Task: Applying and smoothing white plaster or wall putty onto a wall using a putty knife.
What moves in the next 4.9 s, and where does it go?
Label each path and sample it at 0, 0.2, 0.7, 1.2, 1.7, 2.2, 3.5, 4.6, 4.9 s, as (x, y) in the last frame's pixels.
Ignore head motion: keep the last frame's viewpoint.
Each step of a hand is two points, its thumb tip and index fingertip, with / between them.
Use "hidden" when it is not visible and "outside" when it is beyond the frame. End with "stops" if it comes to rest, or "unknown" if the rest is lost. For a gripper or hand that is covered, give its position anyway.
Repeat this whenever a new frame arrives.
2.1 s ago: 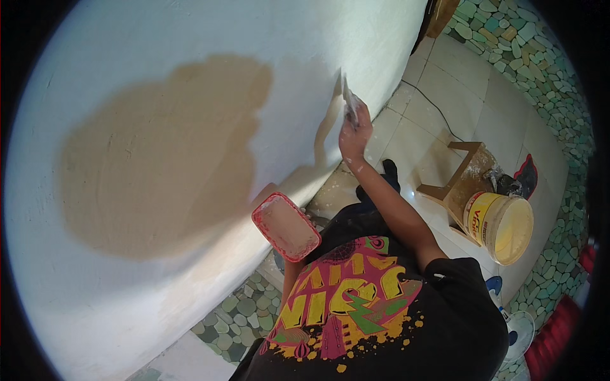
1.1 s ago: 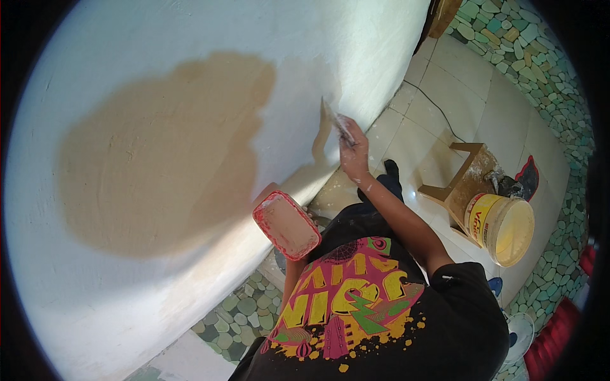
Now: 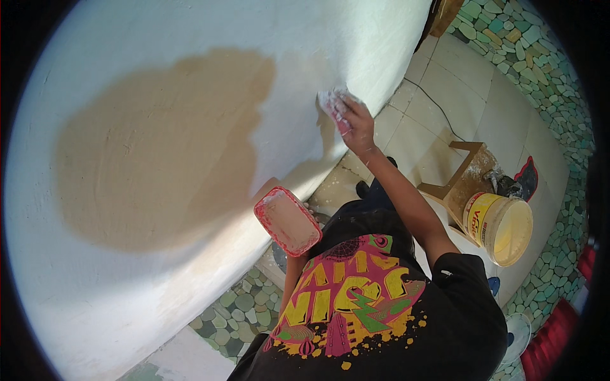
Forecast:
red plastic putty container: (288, 221) (287, 221) (285, 224) (287, 222) (289, 220) (298, 212) (302, 204) stops
plaster-covered putty knife: (335, 108) (343, 120) (348, 113) (345, 122) (311, 149) (346, 56) (310, 94) (342, 56) (314, 101)
left hand: (281, 219)/(296, 204) (281, 218)/(295, 203) (277, 222)/(289, 206) (281, 218)/(297, 206) (280, 217)/(294, 205) (288, 209)/(301, 195) (283, 203)/(303, 187) stops
right hand: (344, 116)/(341, 99) (347, 135)/(341, 121) (350, 127)/(346, 113) (342, 133)/(335, 119) (319, 160)/(310, 146) (344, 81)/(339, 52) (320, 110)/(310, 84) (339, 90)/(340, 62) (323, 119)/(321, 86)

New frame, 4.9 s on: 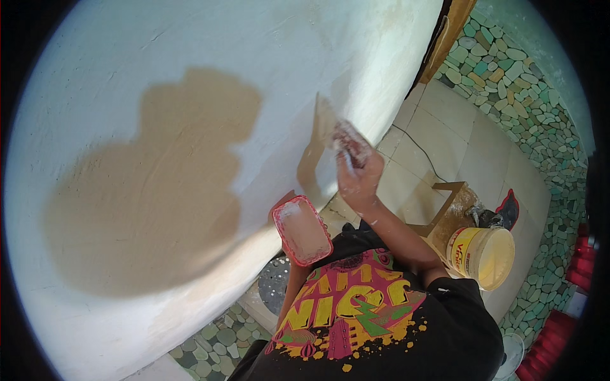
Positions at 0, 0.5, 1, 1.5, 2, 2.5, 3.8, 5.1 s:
red plastic putty container: (303, 231) (304, 230) (303, 230) (304, 231) (305, 230) (300, 234) (290, 246) (294, 246)
plaster-covered putty knife: (336, 130) (343, 119) (346, 102) (331, 123) (307, 149) (339, 146) (369, 121) (370, 114)
left hand: (284, 229)/(304, 214) (287, 226)/(306, 213) (286, 227)/(305, 215) (288, 227)/(305, 214) (289, 225)/(307, 211) (281, 232)/(299, 217) (284, 241)/(300, 233) (283, 243)/(296, 231)
right hand: (341, 146)/(344, 119) (332, 139)/(336, 108) (339, 127)/(343, 100) (333, 133)/(337, 106) (317, 157)/(312, 129) (338, 152)/(338, 133) (356, 135)/(360, 121) (370, 129)/(362, 107)

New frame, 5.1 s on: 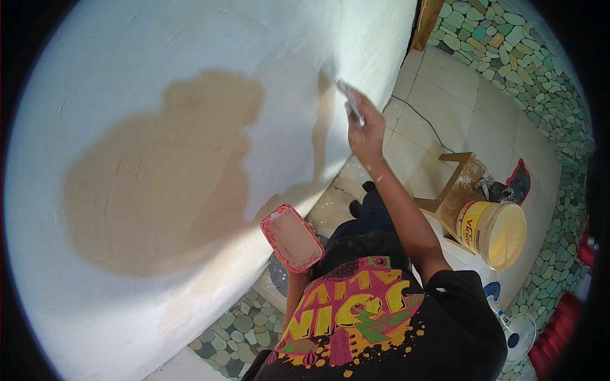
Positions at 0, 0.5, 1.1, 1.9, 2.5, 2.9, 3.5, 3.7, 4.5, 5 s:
red plastic putty container: (292, 238) (295, 240) (299, 238) (312, 224) (316, 216) (315, 216) (316, 220) (315, 218) (315, 217) (316, 223)
plaster-covered putty knife: (349, 97) (338, 87) (319, 124) (330, 119) (337, 100) (340, 119) (350, 90) (313, 144) (313, 150) (316, 139)
left hand: (280, 236)/(293, 222) (284, 237)/(299, 223) (286, 236)/(301, 219) (295, 224)/(306, 206) (297, 219)/(308, 199) (291, 221)/(305, 199) (295, 224)/(306, 203) (293, 222)/(306, 202) (292, 220)/(301, 198) (300, 228)/(306, 208)
right hand: (352, 114)/(338, 91) (341, 112)/(328, 96) (323, 140)/(312, 124) (337, 140)/(326, 122) (340, 122)/(332, 105) (348, 134)/(339, 115) (338, 117)/(333, 92) (327, 151)/(312, 132) (330, 150)/(307, 136) (330, 156)/(312, 136)

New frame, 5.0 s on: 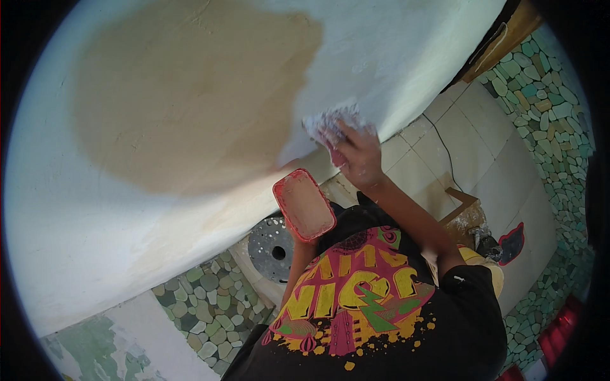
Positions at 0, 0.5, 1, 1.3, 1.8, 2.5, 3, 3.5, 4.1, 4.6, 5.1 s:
red plastic putty container: (304, 205) (304, 202) (318, 188) (334, 184) (336, 181) (337, 181) (344, 189) (328, 180) (327, 178) (325, 181) (321, 182)
plaster-covered putty knife: (334, 129) (359, 112) (382, 160) (351, 183) (343, 178) (343, 179) (349, 186) (372, 177) (357, 190) (360, 190) (380, 189)
left hand: (288, 205)/(300, 187) (287, 204)/(303, 187) (284, 192)/(303, 173) (296, 185)/(321, 165) (305, 187)/(329, 164) (303, 180)/(327, 158) (310, 180)/(333, 161) (289, 188)/(305, 158) (296, 204)/(304, 170) (295, 209)/(300, 171) (287, 199)/(305, 168)
right hand: (341, 149)/(331, 124) (360, 133)/(353, 117) (383, 164)/(380, 154) (360, 193)/(354, 174) (347, 194)/(342, 165) (351, 190)/(335, 167) (357, 191)/(339, 171) (372, 190)/(372, 168) (352, 198)/(354, 178) (356, 205)/(355, 190) (379, 199)/(376, 185)

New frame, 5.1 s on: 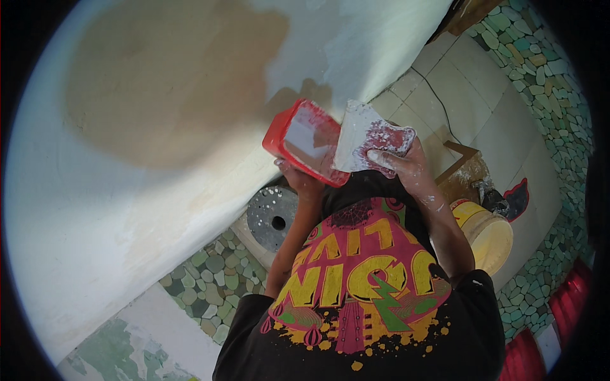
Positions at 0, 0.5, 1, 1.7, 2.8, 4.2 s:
red plastic putty container: (307, 142) (286, 167) (281, 171) (279, 168) (287, 166) (295, 158)
plaster-covered putty knife: (372, 140) (367, 79) (318, 89) (356, 57) (316, 85) (285, 50)
left hand: (271, 163)/(289, 130) (267, 175)/(278, 157) (263, 177)/(275, 161) (258, 174)/(271, 158) (267, 172)/(279, 157) (273, 160)/(287, 144)
right hand: (372, 151)/(366, 137) (368, 86)/(365, 75) (326, 105)/(322, 80) (348, 78)/(350, 53) (324, 96)/(317, 73) (305, 74)/(286, 45)

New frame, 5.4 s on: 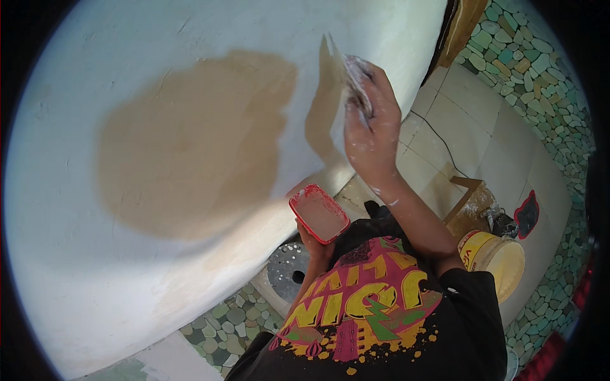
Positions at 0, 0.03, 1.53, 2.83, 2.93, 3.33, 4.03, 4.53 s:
plaster-covered putty knife: (352, 79) (341, 79) (326, 95) (287, 157) (334, 99) (315, 153) (347, 107) (358, 111)
left hand: (298, 217)/(309, 201) (298, 216)/(311, 201) (305, 213)/(320, 198) (299, 209)/(317, 199) (299, 210)/(319, 199) (293, 209)/(314, 197) (300, 209)/(319, 197) (302, 203)/(323, 191)
right hand: (341, 107)/(337, 79) (334, 105)/(331, 76) (332, 111)/(325, 80) (293, 162)/(273, 136) (326, 118)/(316, 85) (320, 151)/(308, 128) (339, 125)/(342, 99) (348, 130)/(350, 100)

